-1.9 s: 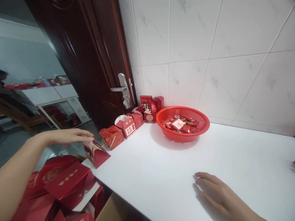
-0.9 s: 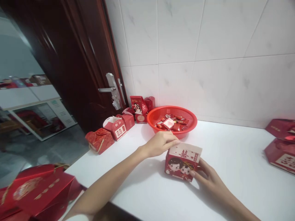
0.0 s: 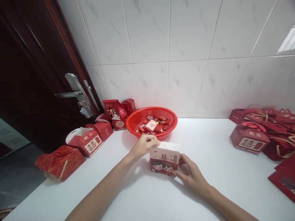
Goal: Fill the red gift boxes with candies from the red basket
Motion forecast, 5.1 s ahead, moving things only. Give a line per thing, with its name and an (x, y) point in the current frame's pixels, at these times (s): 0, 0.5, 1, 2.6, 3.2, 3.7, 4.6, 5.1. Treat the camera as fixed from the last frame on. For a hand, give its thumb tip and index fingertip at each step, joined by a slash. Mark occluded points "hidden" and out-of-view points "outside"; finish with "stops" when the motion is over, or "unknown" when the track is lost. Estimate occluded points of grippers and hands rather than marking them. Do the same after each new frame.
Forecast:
red and cream gift box with cartoon couple: (165, 160) (163, 162) (159, 161) (156, 158) stops
left hand: (161, 142)/(155, 147) (163, 149)/(162, 147) (158, 143)/(159, 143) (158, 120)/(160, 122) (154, 126)/(156, 126) (158, 123)/(160, 122) (163, 133)/(163, 128) (161, 134)/(164, 132)
right hand: (173, 169)/(171, 158) (172, 172)/(170, 160) (166, 173)/(166, 159) (173, 169)/(167, 152) (172, 171)/(167, 152) (171, 172)/(167, 152) (169, 166)/(165, 153) (168, 166)/(166, 154)

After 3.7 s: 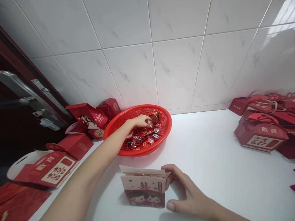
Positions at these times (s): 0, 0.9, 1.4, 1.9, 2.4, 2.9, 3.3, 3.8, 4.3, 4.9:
handful of red wrapped candies: hidden hidden hidden (137, 129) (137, 120) (135, 119) (145, 118) (146, 120) (148, 119) (146, 123)
left hand: (149, 126)/(152, 124) (155, 141)/(155, 131) (153, 142)/(157, 138) (141, 130)/(140, 122) (138, 123)/(135, 117) (137, 122)/(134, 116) (128, 113)/(136, 115) (135, 120)/(138, 117) (137, 127)/(136, 115) (137, 125)/(136, 118)
right hand: (168, 211)/(161, 171) (164, 206)/(159, 174) (163, 203)/(159, 175) (169, 146)/(167, 141) (144, 113)/(149, 116) (142, 119)/(148, 118) (145, 120)/(153, 117) (143, 122)/(147, 120) (142, 124)/(146, 119) (141, 128)/(145, 122)

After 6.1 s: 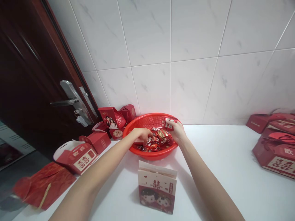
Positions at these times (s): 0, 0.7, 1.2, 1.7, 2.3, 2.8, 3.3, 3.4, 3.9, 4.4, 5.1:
handful of red wrapped candies: (170, 124) (168, 126) (166, 126) (168, 126) (168, 126) (169, 125) (169, 125) (169, 125) (168, 125) (177, 121) (173, 150)
left hand: (144, 146)/(153, 140) (159, 130)/(155, 128) (154, 124)/(159, 123) (153, 139)/(160, 138) (160, 124)/(161, 121) (156, 131)/(161, 129) (153, 144)/(155, 142) (153, 144)/(156, 143) (160, 122)/(157, 120) (144, 144)/(147, 144) (159, 170)/(154, 173)
right hand: (164, 121)/(166, 119) (165, 119)/(166, 119) (161, 123)/(164, 122) (164, 121)/(166, 121) (165, 121)/(167, 122) (165, 122)/(168, 122) (165, 122)/(168, 122) (165, 122)/(168, 122) (163, 121)/(164, 121) (167, 123)/(169, 119) (166, 164)/(161, 160)

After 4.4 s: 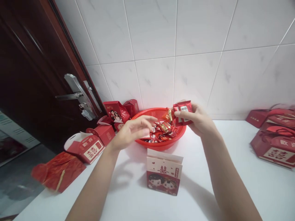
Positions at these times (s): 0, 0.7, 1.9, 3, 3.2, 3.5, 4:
red and cream gift box with cartoon couple: (164, 173) (164, 172) (172, 173) (175, 175) stops
handful of red wrapped candies: (183, 113) (179, 139) (182, 141) (177, 144) (175, 136) (169, 145) (169, 169)
left hand: (153, 133)/(155, 133) (165, 156)/(161, 160) (167, 166)/(168, 155) (167, 174)/(172, 156) (167, 174)/(171, 154) (166, 174)/(171, 157) (166, 173)/(173, 155)
right hand: (174, 114)/(175, 111) (174, 150)/(170, 146) (180, 151)/(176, 150) (170, 150)/(165, 152) (166, 145)/(166, 143) (165, 155)/(164, 154) (170, 143)/(169, 142)

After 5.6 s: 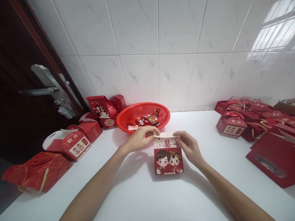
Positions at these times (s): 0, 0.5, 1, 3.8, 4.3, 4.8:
red gift box with double-happiness label and rounded flaps: (68, 145) (68, 145) (68, 145) (68, 145) (72, 146) (120, 153)
left hand: (158, 136)/(159, 137) (159, 137)/(161, 136) (161, 139)/(160, 142) (37, 148)/(41, 142) (75, 142)/(66, 148) (107, 151)/(113, 153)

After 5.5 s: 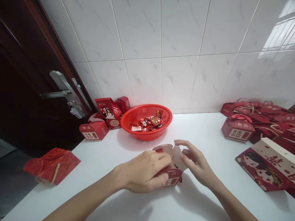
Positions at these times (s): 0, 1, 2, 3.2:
red gift box with double-happiness label and rounded flaps: (168, 166) (161, 172) (159, 155) (157, 160)
left hand: (168, 175)/(168, 175) (167, 193)/(157, 149) (160, 165)/(154, 142) (141, 137)/(147, 130)
right hand: (181, 153)/(175, 146) (176, 164)/(170, 154) (173, 136)/(169, 133) (155, 114)/(153, 113)

